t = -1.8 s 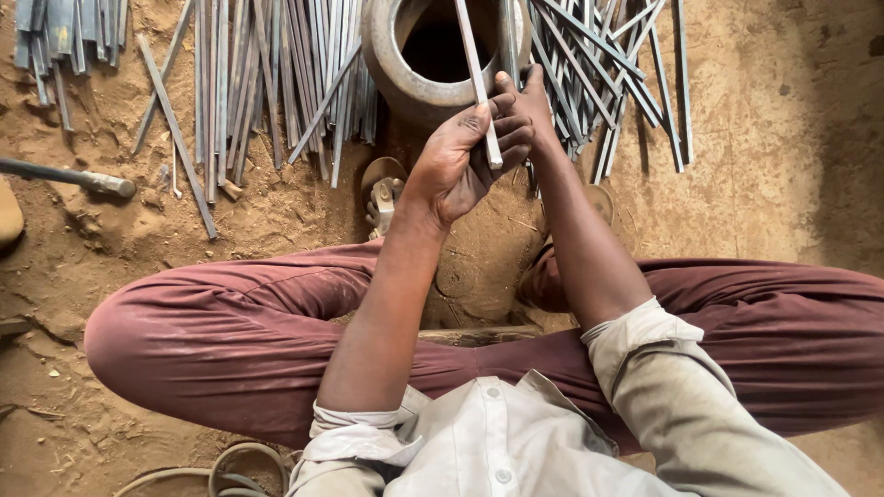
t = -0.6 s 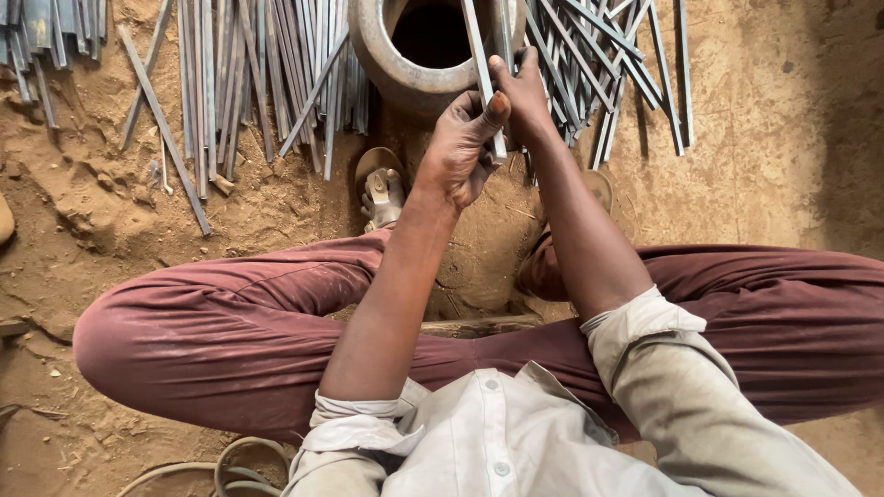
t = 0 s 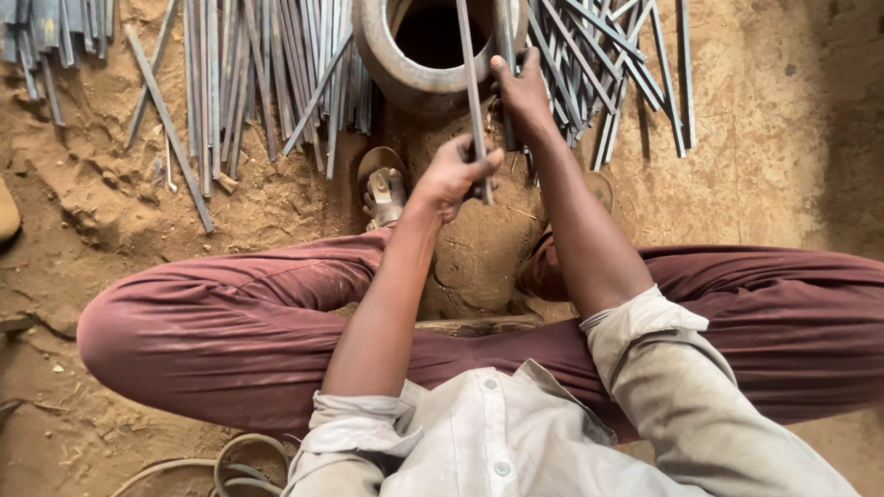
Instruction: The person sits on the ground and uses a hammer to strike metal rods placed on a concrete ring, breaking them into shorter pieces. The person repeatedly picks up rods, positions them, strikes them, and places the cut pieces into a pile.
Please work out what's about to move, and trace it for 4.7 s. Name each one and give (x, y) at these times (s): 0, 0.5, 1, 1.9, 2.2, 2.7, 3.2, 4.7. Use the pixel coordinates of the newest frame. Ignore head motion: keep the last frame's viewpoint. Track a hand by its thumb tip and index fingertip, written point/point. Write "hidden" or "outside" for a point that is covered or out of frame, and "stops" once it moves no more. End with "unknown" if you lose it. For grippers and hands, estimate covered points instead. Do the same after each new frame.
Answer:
square metal rod: (468, 48) (450, 63) (445, 55) (441, 62) (432, 58) (423, 89) (420, 86) (456, 41)
hammer with metal handle: (506, 34) (515, 30) (494, 19) (536, 46) (500, 83) (491, 175) (483, 175) (510, 123)
left hand: (503, 156)/(492, 154) (471, 156)/(473, 173) (459, 148)/(470, 158) (449, 156)/(459, 166) (453, 154)/(444, 162) (451, 161)/(420, 162) (438, 155)/(406, 157) (461, 148)/(462, 157)
right hand: (497, 59)/(511, 58) (504, 53)/(504, 70) (491, 35)/(490, 60) (527, 70)/(525, 93) (500, 105)/(491, 136) (485, 175)/(479, 199) (471, 183)/(473, 205) (489, 152)/(492, 166)

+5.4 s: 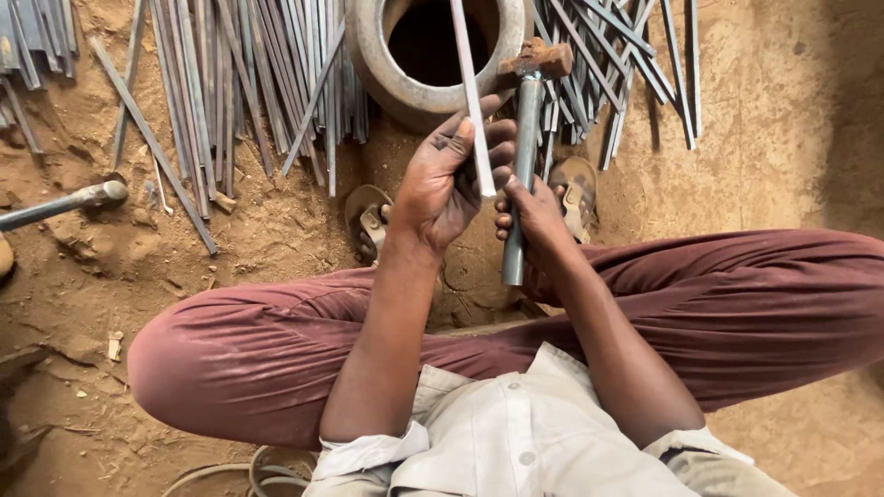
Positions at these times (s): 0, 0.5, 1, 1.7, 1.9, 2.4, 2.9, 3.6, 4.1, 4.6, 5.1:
square metal rod: (463, 41) (491, 92) (510, 139) (512, 151) (514, 152) (514, 157) (516, 159) (519, 170) (518, 172) (593, 104) outside
hammer with metal handle: (525, 152) (528, 141) (521, 208) (519, 220) (517, 221) (517, 225) (515, 224) (516, 223) (515, 224) (489, 135) (474, 151)
left hand: (456, 122)/(487, 99) (485, 120)/(501, 107) (483, 125)/(514, 118) (487, 130)/(520, 122) (487, 130)/(518, 119) (489, 134)/(515, 134) (495, 136)/(515, 133) (508, 143)/(515, 150) (510, 147)/(506, 143) (609, 136)/(613, 111) (588, 75)/(574, 75)
right hand: (510, 178)/(506, 180) (511, 178)/(508, 181) (513, 171)/(508, 180) (510, 176)/(506, 181) (506, 176)/(504, 183) (509, 180)/(506, 185) (509, 186)/(504, 190) (508, 185)/(498, 187) (504, 185)/(499, 179) (474, 188)/(475, 172) (461, 217)/(472, 203)

